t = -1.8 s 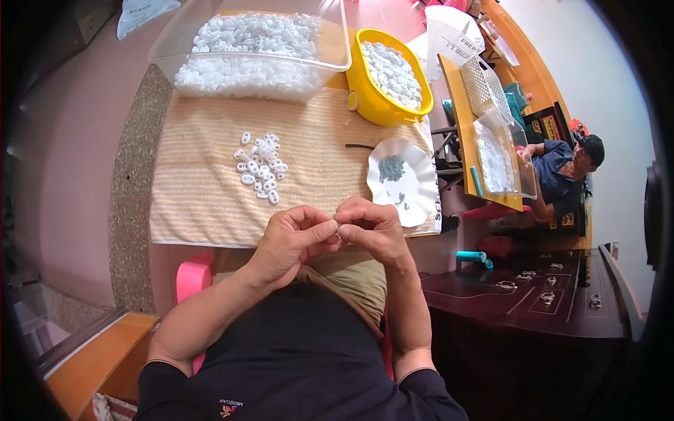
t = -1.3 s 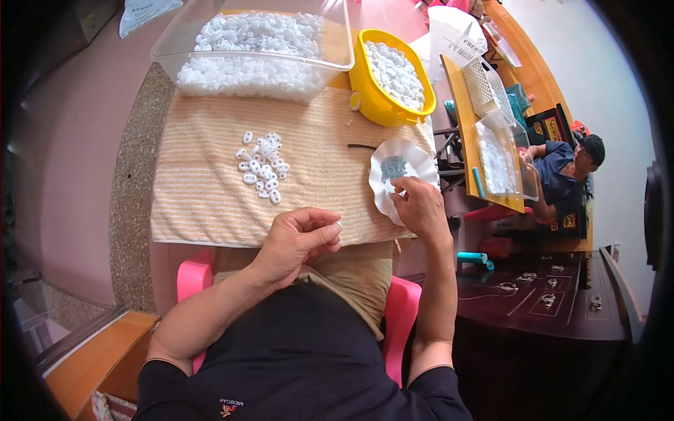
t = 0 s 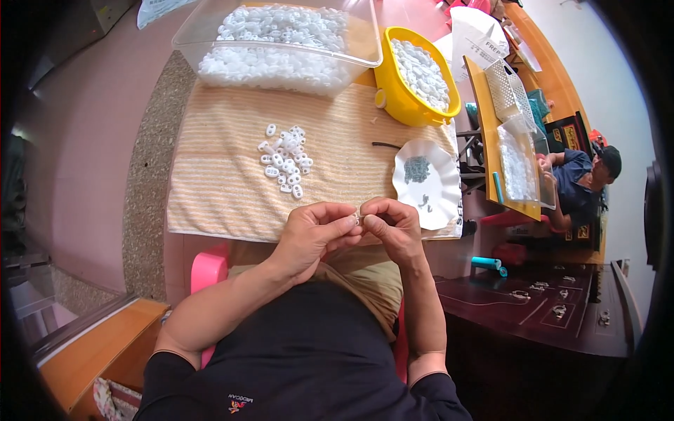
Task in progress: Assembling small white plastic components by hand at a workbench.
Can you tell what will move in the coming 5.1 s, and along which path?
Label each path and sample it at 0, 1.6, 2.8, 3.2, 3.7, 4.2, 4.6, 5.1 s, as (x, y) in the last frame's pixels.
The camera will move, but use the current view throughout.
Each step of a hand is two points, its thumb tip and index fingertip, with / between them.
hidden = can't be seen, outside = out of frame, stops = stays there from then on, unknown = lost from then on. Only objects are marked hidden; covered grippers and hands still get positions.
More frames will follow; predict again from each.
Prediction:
small white plastic plunger insert: (357, 219) (357, 220) (355, 223) (357, 221) (358, 220) (377, 245) (380, 249) (377, 244)
tiny metal spring: (359, 213) (362, 219) hidden hidden (361, 219) (383, 244) (388, 248) (384, 244)
left hand: (349, 218)/(354, 212) (352, 221)/(355, 213) (352, 225)/(356, 220) (353, 221)/(356, 217) (353, 220)/(356, 216) (372, 250)/(375, 242) stops
right hand: (366, 218)/(364, 214) (368, 220)/(364, 218) (361, 225)/(360, 225) (364, 222)/(360, 222) (365, 221)/(362, 219) (350, 206)/(350, 205) (304, 198)/(307, 191) (314, 211)/(310, 196)

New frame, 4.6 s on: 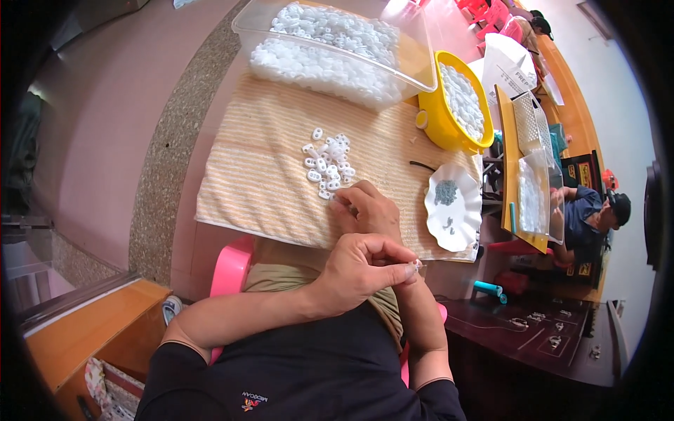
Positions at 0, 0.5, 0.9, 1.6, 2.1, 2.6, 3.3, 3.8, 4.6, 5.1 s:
small white plastic plunger insert: (416, 265) (413, 261) (410, 255) (394, 234) (383, 222) (378, 221) (377, 222) (379, 225) (381, 225) (385, 226)
tiny metal spring: (423, 265) (419, 261) (416, 256) (400, 233) hidden hidden hidden hidden hidden hidden
left hand: (413, 268)/(415, 265) (410, 265)/(413, 261) (404, 259)/(407, 252) (390, 235)/(392, 228) (378, 223)/(380, 217) (373, 221)/(375, 217) (374, 222)/(374, 218) (375, 224)/(376, 220) (377, 224)/(377, 220) (383, 227)/(378, 226)
right hand: (341, 206)/(344, 199) (350, 220)/(348, 205) (386, 214)/(381, 203) (383, 234)/(374, 205) (385, 224)/(385, 209) (388, 230)/(384, 210) (387, 232)/(383, 212) (386, 234)/(381, 214) (387, 235)/(382, 216) (393, 236)/(387, 214)

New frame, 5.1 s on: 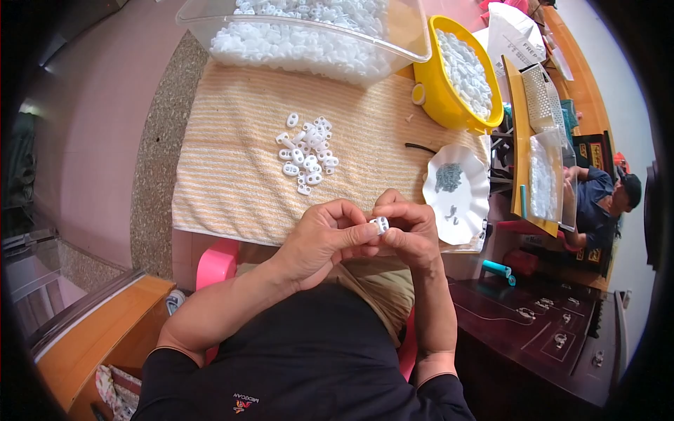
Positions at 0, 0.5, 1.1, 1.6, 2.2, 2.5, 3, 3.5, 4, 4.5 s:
small white plastic plunger insert: hidden hidden hidden hidden hidden (356, 171) (356, 180) (356, 191) (377, 220) (384, 238)
white oval plastic shell: (331, 161) (331, 161) (331, 161) (331, 161) (330, 164) (350, 172) stops
left hand: (371, 226)/(365, 224) (374, 237)/(366, 235) (372, 223)/(372, 225) (380, 230)/(378, 230) (382, 231)/(378, 233) (378, 225)/(373, 228) (378, 227)/(373, 228) (355, 201)/(354, 196) (365, 217)/(371, 215) (377, 241)/(378, 232)
right hand: (383, 236)/(376, 210) (378, 251)/(373, 220) (385, 224)/(389, 210) (442, 124)/(445, 110) (340, 171)/(345, 160) (355, 176)/(358, 165) (342, 180)/(347, 169) (362, 194)/(364, 191) (378, 226)/(377, 214) (391, 239)/(387, 232)

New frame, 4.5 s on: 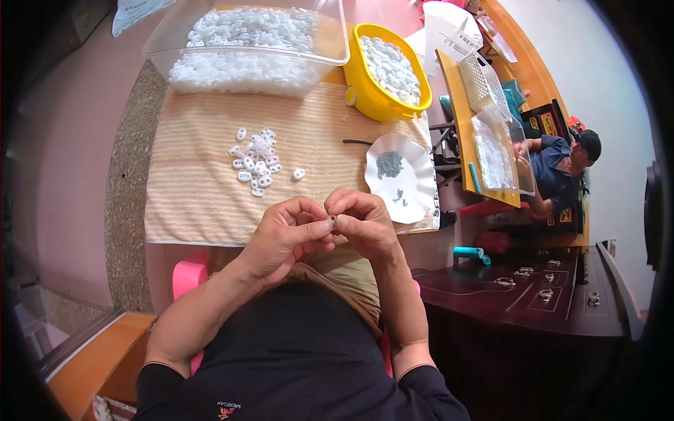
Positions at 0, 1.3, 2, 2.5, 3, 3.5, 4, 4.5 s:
right hand: (340, 220)/(335, 215) (397, 198)/(397, 193) (398, 200)/(397, 198) (399, 203)/(397, 199) (398, 203)/(397, 200) (396, 205)/(398, 201) (396, 204)/(397, 199) (403, 196)/(400, 193)

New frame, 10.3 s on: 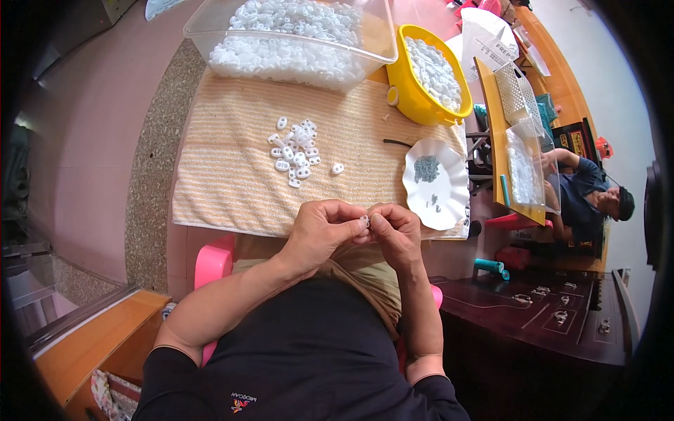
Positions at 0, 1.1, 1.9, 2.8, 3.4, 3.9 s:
small white plastic plunger insert: (365, 221) (358, 204) (353, 200) (352, 203) stops
white oval plastic shell: (337, 168) (335, 170) (364, 193) (372, 196) (367, 201) (365, 204)
tiny metal spring: (370, 221) (366, 201) hidden hidden hidden hidden
left hand: (364, 223)/(368, 216) (352, 206)/(355, 195) (349, 202)/(352, 195) (347, 203)/(349, 197) stops
right hand: (375, 215)/(368, 217) (348, 177)/(344, 165) (364, 199)/(362, 186) (371, 204)/(367, 191) (365, 209)/(364, 192) (365, 212)/(363, 195)

